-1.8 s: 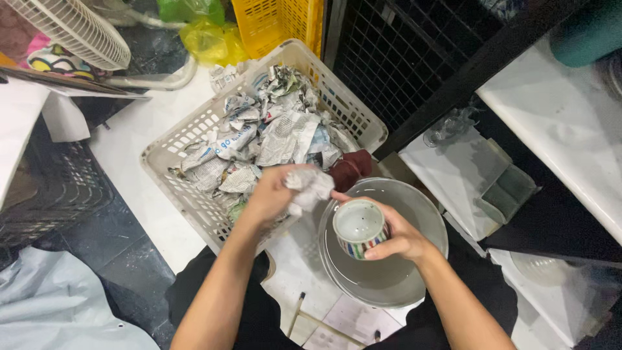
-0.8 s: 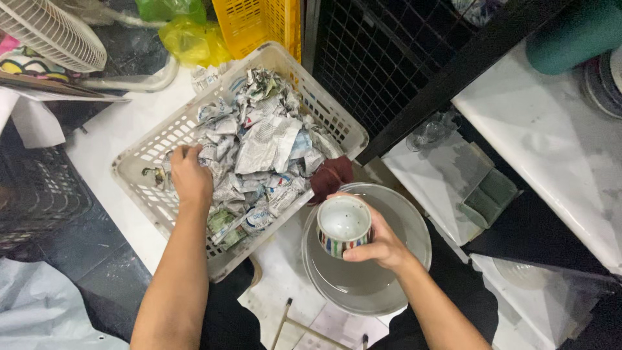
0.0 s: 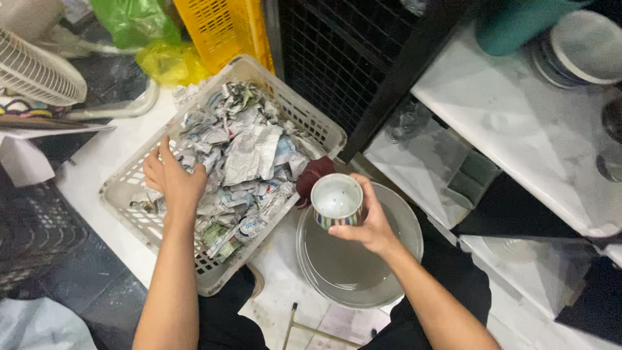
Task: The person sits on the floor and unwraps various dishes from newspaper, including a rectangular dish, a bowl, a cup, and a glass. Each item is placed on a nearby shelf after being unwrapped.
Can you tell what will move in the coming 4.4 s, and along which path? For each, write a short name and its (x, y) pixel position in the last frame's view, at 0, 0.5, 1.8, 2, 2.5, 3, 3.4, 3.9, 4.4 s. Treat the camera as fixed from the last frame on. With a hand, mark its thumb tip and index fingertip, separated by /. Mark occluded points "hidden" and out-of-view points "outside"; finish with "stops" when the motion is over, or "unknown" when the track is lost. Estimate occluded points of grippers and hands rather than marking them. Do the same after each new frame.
striped ceramic cup: (337, 201) (388, 189) (430, 137) (433, 140) (432, 131) stops
left hand: (201, 166)/(167, 136) (353, 221)/(353, 188) (329, 258)/(340, 232) (326, 257)/(336, 237) (311, 217)/(306, 227) (228, 200)/(226, 192) (234, 190)/(228, 188) (240, 189)/(233, 184) (245, 199)/(244, 196)
right hand: (333, 232)/(345, 177) (366, 209)/(398, 167) (417, 135)/(446, 126) (420, 141)/(445, 134) (353, 179)/(362, 195) (274, 202)/(276, 194) (256, 210)/(271, 196) (257, 212)/(271, 189) (257, 206)/(275, 190)

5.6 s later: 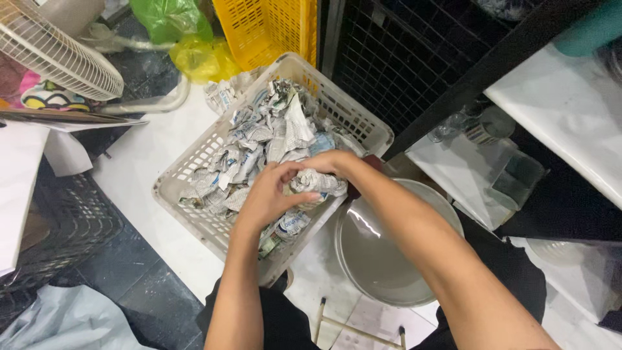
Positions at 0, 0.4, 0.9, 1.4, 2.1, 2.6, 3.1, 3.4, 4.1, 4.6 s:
newspaper sheet with blue lettering: (317, 183) (298, 167) (300, 173) (366, 206) (352, 204) (361, 197) (378, 205) (383, 210) (388, 205) (388, 198)
left hand: (316, 200)/(301, 169) (306, 183)/(297, 161) (304, 163)/(304, 151) (373, 202)/(375, 187) (351, 207)/(354, 186) (358, 193)/(354, 180) (369, 212)/(355, 190) (377, 217)/(364, 193) (371, 199)/(374, 194) (356, 188)/(358, 179)
right hand: (296, 170)/(304, 167) (309, 185)/(323, 172) (302, 212)/(312, 192) (370, 216)/(366, 193) (370, 205)/(359, 202) (380, 195)/(378, 172) (396, 179)/(380, 182) (403, 181)/(385, 178) (414, 174)/(401, 171) (423, 168)/(408, 165)

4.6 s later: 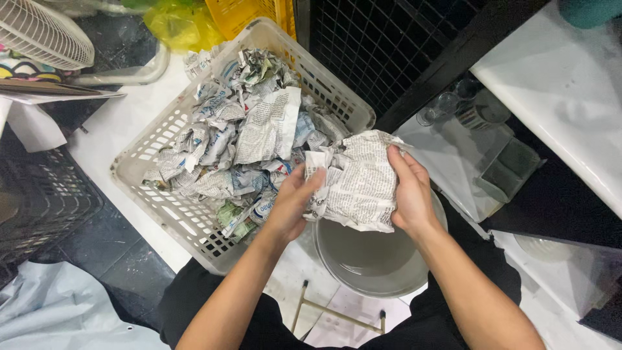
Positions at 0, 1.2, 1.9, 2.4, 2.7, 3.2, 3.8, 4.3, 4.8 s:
newspaper sheet with blue lettering: (356, 181) (352, 172) (343, 165) (315, 134) (327, 139) (337, 155) (334, 137) (331, 157) (332, 182)
small clear glass: hidden hidden hidden (380, 190) (374, 186) (404, 172) (419, 156) (404, 159) (389, 164)
left hand: (321, 171)/(326, 161) (295, 157)/(309, 152) (316, 170)/(332, 163) (308, 167)/(308, 151) (321, 184)/(293, 141) (304, 209)/(312, 153) (317, 175)/(293, 143) (304, 181)/(307, 163) (306, 191)/(309, 172)
right hand: (393, 149)/(378, 146) (355, 201)/(351, 194) (338, 190)/(347, 179) (358, 191)/(368, 185) (350, 194)/(359, 179) (383, 196)/(383, 184) (372, 169)/(378, 156) (369, 175)/(370, 166) (375, 193)/(367, 163)

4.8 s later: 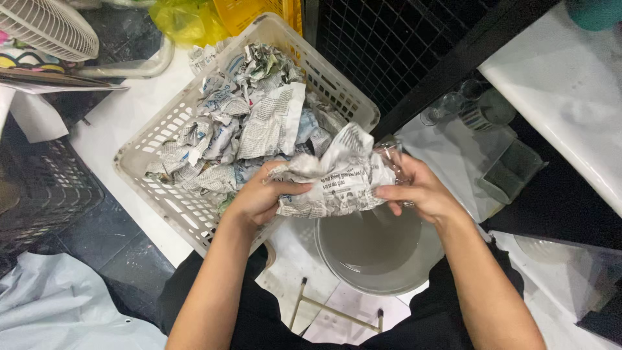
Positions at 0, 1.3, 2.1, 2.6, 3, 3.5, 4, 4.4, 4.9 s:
newspaper sheet with blue lettering: (334, 178) (338, 187) (335, 185) (340, 179) (343, 175) (336, 177) (335, 182) (340, 192) (323, 162)
small clear glass: (393, 161) (392, 164) (372, 179) (375, 169) (383, 168) (380, 175) (373, 176) (375, 174) (384, 162)
left hand: (308, 186)/(312, 168) (337, 216)/(343, 156) (329, 194)/(333, 181) (332, 175)/(330, 164) (335, 189)/(313, 137) (336, 193)/(341, 171) (337, 203)/(339, 161) (344, 207)/(342, 187) (318, 171)/(318, 163)
right hand: (378, 190)/(371, 160) (368, 179)/(369, 153) (347, 196)/(347, 176) (344, 189)/(351, 169) (352, 180)/(367, 165) (349, 189)/(351, 167) (347, 196)/(342, 173) (351, 187)/(353, 176) (354, 172)/(356, 165)

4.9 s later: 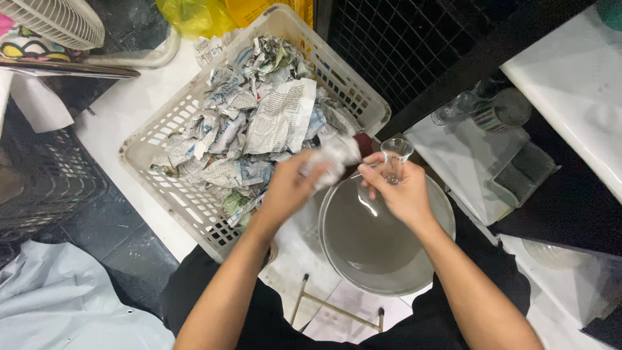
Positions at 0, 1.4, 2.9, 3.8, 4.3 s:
small clear glass: (395, 159) (448, 123) (431, 126) stops
newspaper sheet with red and blue print: (296, 160) (296, 160) hidden (290, 172) (347, 169)
left hand: (325, 168)/(326, 159) (313, 123)/(307, 88) (268, 176)/(264, 170) (276, 146)/(278, 141) (333, 190)/(334, 137)
right hand: (363, 170)/(365, 162) (431, 129)/(445, 118) (285, 179)/(307, 148) (283, 170)/(297, 166) (353, 183)/(350, 157)

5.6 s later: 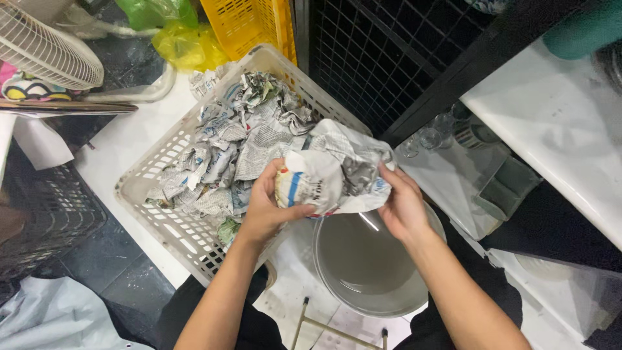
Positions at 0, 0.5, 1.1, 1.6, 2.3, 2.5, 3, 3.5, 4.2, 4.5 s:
newspaper sheet with red and blue print: (333, 173) (342, 179) (339, 206) (331, 207) (320, 188) (314, 185) (329, 185) (348, 217) (365, 187) (373, 208)
pale green bowl: hidden hidden hidden hidden (317, 200) (308, 197) (312, 195) (330, 205) (329, 198) (323, 212)
left hand: (313, 213)/(300, 163) (314, 221)/(307, 171) (323, 217)/(327, 162) (326, 193)/(328, 166) (312, 196)/(315, 169) (293, 182)/(314, 171) (299, 187)/(301, 159) (322, 195)/(329, 174) (320, 190)/(327, 183) (310, 202)/(330, 192)
right hand: (385, 167)/(374, 160) (382, 166)/(403, 142) (354, 209)/(343, 193) (333, 222)/(331, 206) (331, 226)/(335, 214) (350, 206)/(355, 195) (372, 189)/(384, 157) (362, 203)/(361, 192) (392, 175)/(391, 148) (387, 170)/(380, 167)

